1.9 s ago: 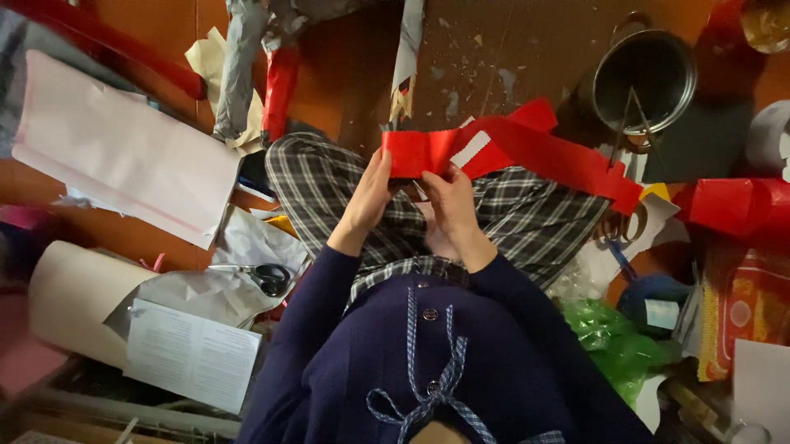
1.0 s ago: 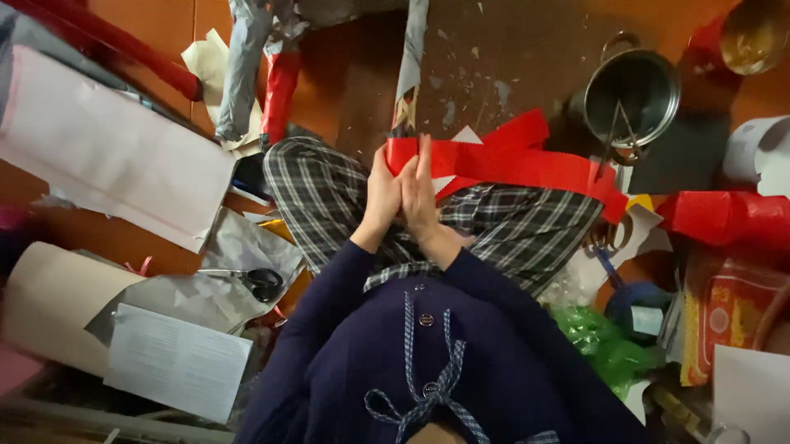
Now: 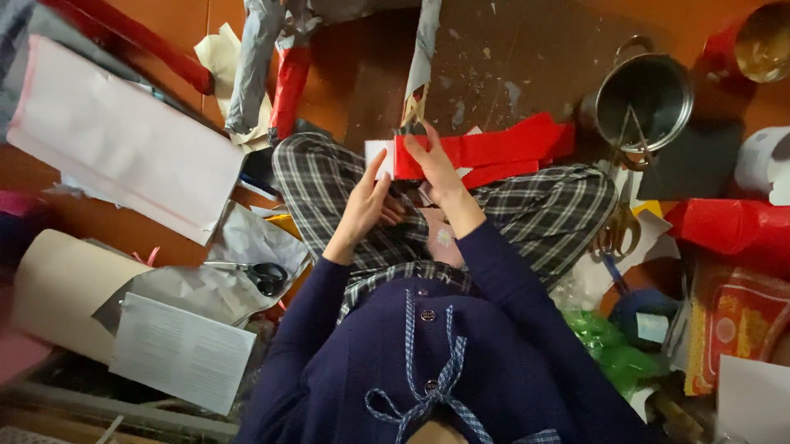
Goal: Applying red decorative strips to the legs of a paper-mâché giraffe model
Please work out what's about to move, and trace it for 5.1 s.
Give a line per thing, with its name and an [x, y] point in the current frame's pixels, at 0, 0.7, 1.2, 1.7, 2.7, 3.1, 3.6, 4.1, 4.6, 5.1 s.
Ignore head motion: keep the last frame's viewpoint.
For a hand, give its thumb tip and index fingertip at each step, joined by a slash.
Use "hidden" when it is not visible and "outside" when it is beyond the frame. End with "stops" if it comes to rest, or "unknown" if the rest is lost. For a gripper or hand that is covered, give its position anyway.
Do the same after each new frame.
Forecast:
long red paper strip: [457, 150] [429, 132] [366, 121] [418, 67] [456, 76] stops
black paper piece: [411, 130] [407, 150] [404, 164] [413, 155] [420, 161] [435, 217] [425, 177] [430, 180] [436, 165] [438, 187]
gray paper-mâché giraffe model: [333, 9] [275, 43] [277, 84] [293, 61] [374, 8] stops
left hand: [392, 176]/[390, 149] [408, 189]/[395, 148] [387, 160]/[395, 157] [391, 75]/[388, 40] [391, 155]/[391, 127] [397, 207]/[405, 157] [390, 182]/[376, 151] [397, 192]/[391, 179] [401, 191]/[395, 171] [397, 188]/[394, 180]
right hand: [409, 139]/[421, 126] [454, 133]/[450, 127] [394, 145]/[396, 106] [420, 146]/[430, 114] [437, 181]/[447, 145] [451, 214]/[447, 170] [464, 187]/[481, 127] [473, 182]/[483, 171] [476, 185]/[482, 166] [478, 170]/[480, 168]

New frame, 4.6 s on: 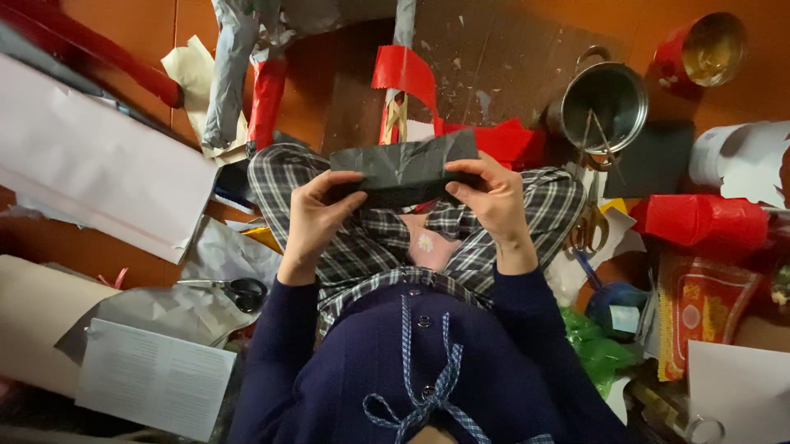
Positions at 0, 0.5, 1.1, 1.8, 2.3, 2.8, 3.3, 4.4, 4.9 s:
black paper piece: [404, 170] [407, 192] [418, 193] [427, 212] [382, 199] [393, 169] [372, 155] [366, 151] [392, 175]
left hand: [370, 197]/[363, 177] [366, 195]/[363, 187] [401, 195]/[402, 185] [413, 236]/[425, 231] [381, 245]/[377, 239] [361, 184]/[366, 172] [381, 184]/[374, 164] [380, 155]/[372, 145] [414, 155]/[381, 123]
right hand: [444, 188]/[449, 169] [444, 174]/[446, 172] [430, 192]/[435, 154] [447, 216]/[450, 211] [393, 213]/[400, 205] [433, 189]/[444, 162] [400, 170]/[403, 169] [390, 152]/[397, 155] [387, 152]/[394, 149]

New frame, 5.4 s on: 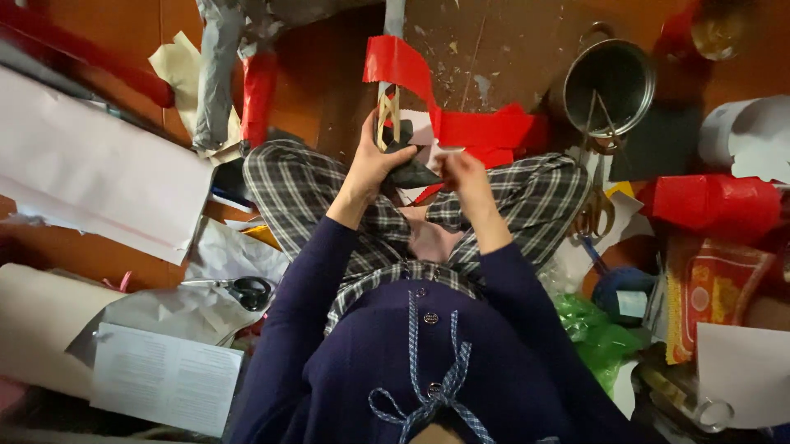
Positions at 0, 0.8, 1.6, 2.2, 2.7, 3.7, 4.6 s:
long red paper strip: [416, 76] [416, 76] [401, 62] [407, 149] [406, 151] [417, 147] [411, 142]
black paper piece: [405, 163] [398, 161] [394, 162] [394, 182] [394, 185] hidden hidden
gray paper-mâché giraffe model: [315, 9] [300, 10] [302, 1] [299, 8] [301, 6] outside outside
left hand: [422, 149]/[376, 108] [417, 146]/[397, 124] [410, 152]/[395, 133] [386, 129]/[394, 142] [342, 116]/[371, 136] [378, 155]/[371, 145] [403, 160]/[384, 142]
right hand: [442, 159]/[432, 160] [405, 164]/[413, 145] [439, 69]/[428, 79] [420, 152]/[429, 172] [414, 148]/[418, 162] [411, 159]/[412, 166] [390, 142]/[388, 140]

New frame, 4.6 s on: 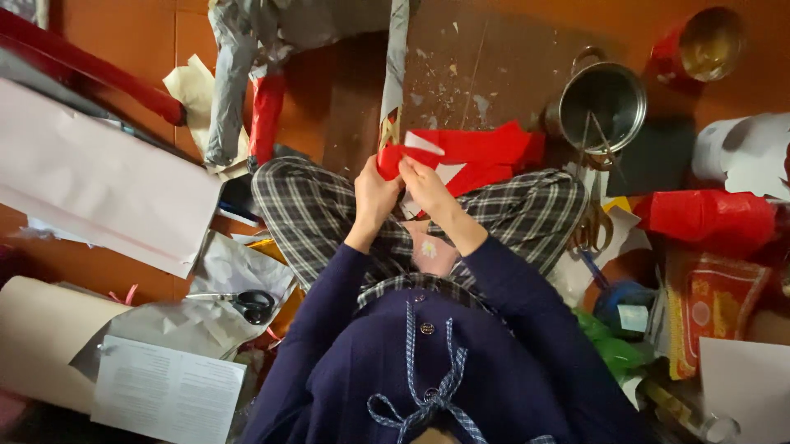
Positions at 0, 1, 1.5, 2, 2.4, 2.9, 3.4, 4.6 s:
long red paper strip: [413, 157] [395, 163] [380, 167] [384, 159] [381, 159] [376, 160] [376, 151] [428, 136]
gray paper-mâché giraffe model: [321, 21] [305, 8] [315, 18] [327, 13] [309, 19] [302, 17] [318, 12] [335, 9]
left hand: [406, 174]/[387, 157] [409, 170]/[395, 159] [386, 172]/[392, 164] [70, 169]/[54, 177] outside [52, 214]/[24, 227] [390, 170]/[386, 167] [414, 159]/[396, 136]
right hand: [393, 156]/[391, 155] [399, 150]/[410, 133] [375, 155]/[376, 156] [391, 145]/[384, 135] [386, 142]/[381, 133] [379, 141]/[374, 134] [382, 144]/[382, 146] [423, 151]/[416, 167]

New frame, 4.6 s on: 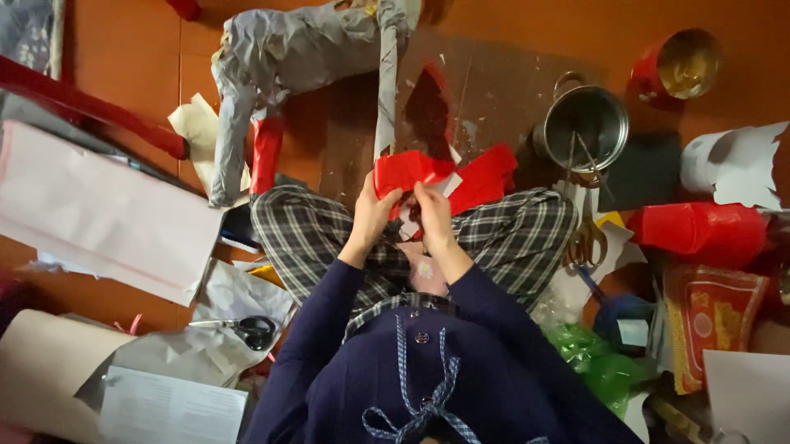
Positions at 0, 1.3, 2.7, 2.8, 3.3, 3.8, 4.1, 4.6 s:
long red paper strip: [417, 164] [445, 134] [348, 90] [346, 67] [421, 124] [366, 135] [354, 88] [390, 107]
gray paper-mâché giraffe model: [321, 49] [321, 46] [318, 36] [318, 33] [311, 45] [311, 44] [311, 35] [305, 46]
left hand: [404, 188]/[385, 166] [434, 165]/[431, 144] [370, 101]/[342, 56] [401, 102]/[388, 55] [390, 140]/[368, 119] [415, 159]/[373, 110] [353, 79]/[325, 38] [391, 113]/[368, 100]
right hand: [412, 179]/[407, 195] [394, 155]/[408, 170] [363, 139]/[390, 104] [369, 153]/[387, 115] [395, 137]/[394, 152] [365, 122]/[368, 121] [358, 123]/[390, 87] [392, 118]/[390, 126]

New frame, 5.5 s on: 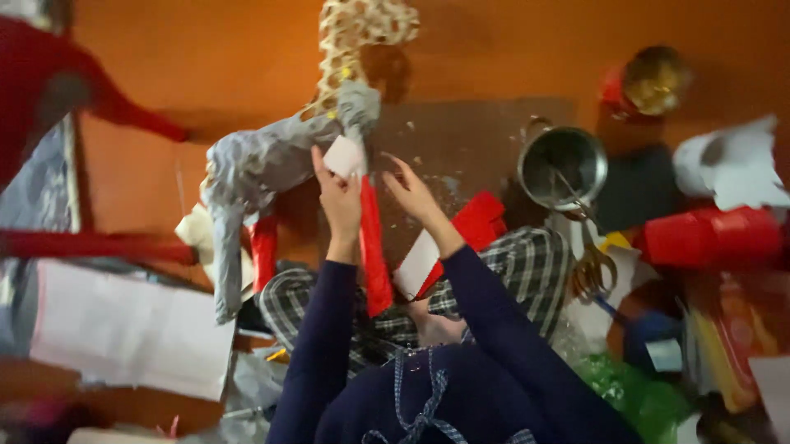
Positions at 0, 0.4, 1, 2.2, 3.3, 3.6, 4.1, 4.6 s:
long red paper strip: [364, 197] [383, 232] [380, 236] [373, 233] [372, 204] [378, 188] [382, 255] [381, 242]
gray paper-mâché giraffe model: [286, 150] [305, 166] [304, 170] [289, 173] [277, 171] [285, 166] stops
thin glue stick: [552, 191] [570, 192] [504, 237] [438, 219] hidden hidden hidden hidden
left hand: [353, 178]/[313, 148] [374, 181]/[343, 147] [373, 167]/[378, 152] [364, 200]/[356, 160] [361, 157]/[362, 148] [375, 184]/[350, 171] [372, 207]/[346, 182] [216, 336]/[207, 328]
right hand: [387, 178]/[391, 161] [555, 223]/[563, 199] [501, 226]/[500, 220] [453, 220]/[446, 211] [368, 187]/[379, 190] [379, 187]/[387, 192] [372, 160]/[368, 161] [353, 163]/[345, 168]

